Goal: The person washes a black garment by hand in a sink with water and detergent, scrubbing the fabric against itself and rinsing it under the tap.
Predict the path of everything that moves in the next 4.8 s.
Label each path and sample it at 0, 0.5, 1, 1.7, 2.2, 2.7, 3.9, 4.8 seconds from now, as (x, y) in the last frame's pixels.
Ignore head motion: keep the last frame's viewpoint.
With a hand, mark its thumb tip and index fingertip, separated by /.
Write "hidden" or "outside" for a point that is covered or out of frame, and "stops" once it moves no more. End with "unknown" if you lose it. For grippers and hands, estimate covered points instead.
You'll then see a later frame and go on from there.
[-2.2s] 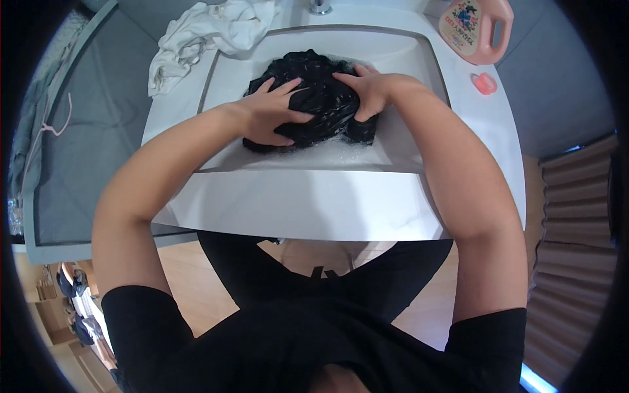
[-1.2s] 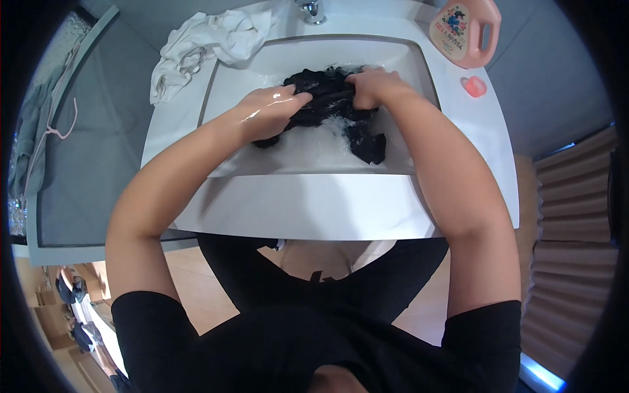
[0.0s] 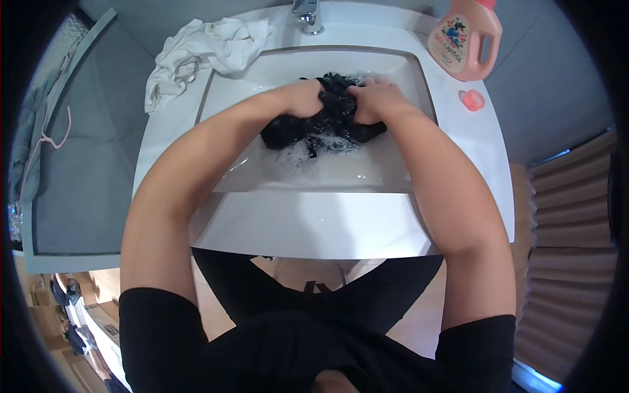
black garment: (329, 112) (307, 118) (334, 106) (310, 132) (305, 118) (302, 109) stops
left hand: (314, 108)/(320, 104) (295, 160)/(310, 128) (332, 107)/(336, 96) (286, 150)/(290, 120) (291, 148)/(304, 102) (290, 131)/(297, 84) (289, 136)/(292, 91) (285, 140)/(289, 92)
right hand: (358, 118)/(350, 88) (350, 135)/(337, 98) (350, 132)/(349, 92) (374, 98)/(366, 92) (321, 148)/(311, 106) (327, 100)/(326, 92) (326, 101)/(321, 92) (324, 102)/(316, 89)

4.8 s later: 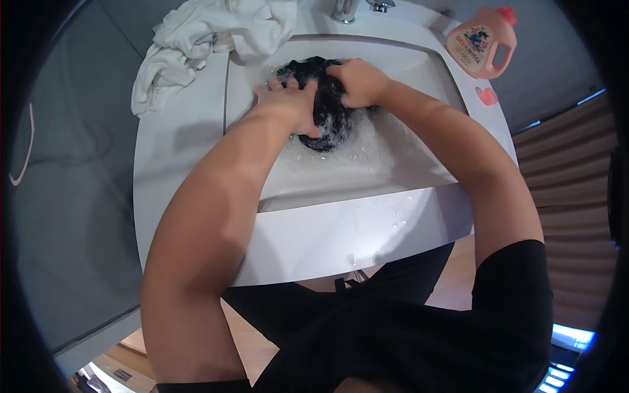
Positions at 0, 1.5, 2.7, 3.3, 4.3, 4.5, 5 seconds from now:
right hand: (348, 93)/(338, 79) (367, 133)/(338, 104) (353, 105)/(352, 90) (378, 145)/(339, 120) (378, 141)/(355, 116) (356, 128)/(347, 106) (360, 95)/(338, 83)

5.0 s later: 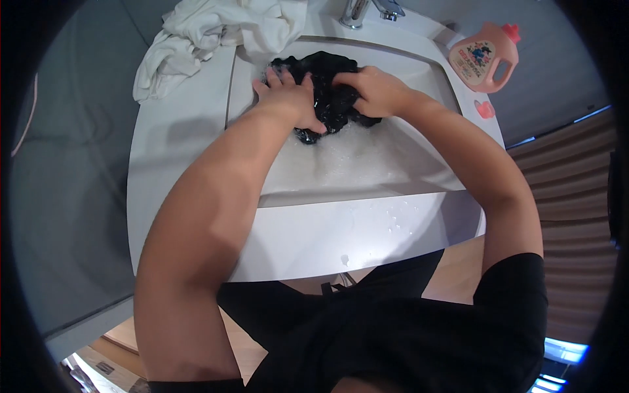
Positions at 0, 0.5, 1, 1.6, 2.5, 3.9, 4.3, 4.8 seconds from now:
black garment: (329, 94) (338, 100) (330, 96) (331, 90) (333, 97) (328, 101) (339, 107) (326, 95)
left hand: (320, 129)/(306, 75) (337, 150)/(320, 89) (327, 136)/(306, 76) (326, 150)/(312, 89) (329, 146)/(316, 108) (316, 128)/(306, 104) (312, 122)/(310, 110) (330, 103)/(306, 95)
right hand: (358, 100)/(337, 87) (362, 131)/(357, 111) (360, 107)/(336, 90) (348, 103)/(356, 98) (353, 123)/(346, 106) (355, 105)/(345, 93) (370, 146)/(346, 122) (346, 93)/(337, 83)

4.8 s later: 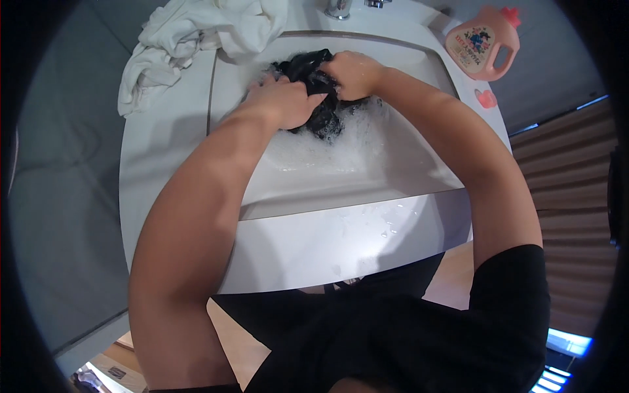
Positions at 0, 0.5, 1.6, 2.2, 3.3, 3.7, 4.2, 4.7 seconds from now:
black garment: (316, 90) (336, 101) (337, 103) (322, 93) (323, 91) (329, 98) (316, 87) (337, 97)
left hand: (320, 98)/(296, 91) (309, 127)/(302, 102) (326, 136)/(303, 104) (307, 128)/(290, 82) (302, 129)/(288, 88) (304, 146)/(301, 105) (301, 125)/(287, 88) (298, 134)/(293, 99)
right hand: (338, 87)/(328, 77) (374, 137)/(352, 111) (367, 141)/(346, 114) (347, 88)/(326, 71) (361, 95)/(337, 84) (349, 142)/(344, 114) (340, 92)/(326, 84) (353, 142)/(345, 115)

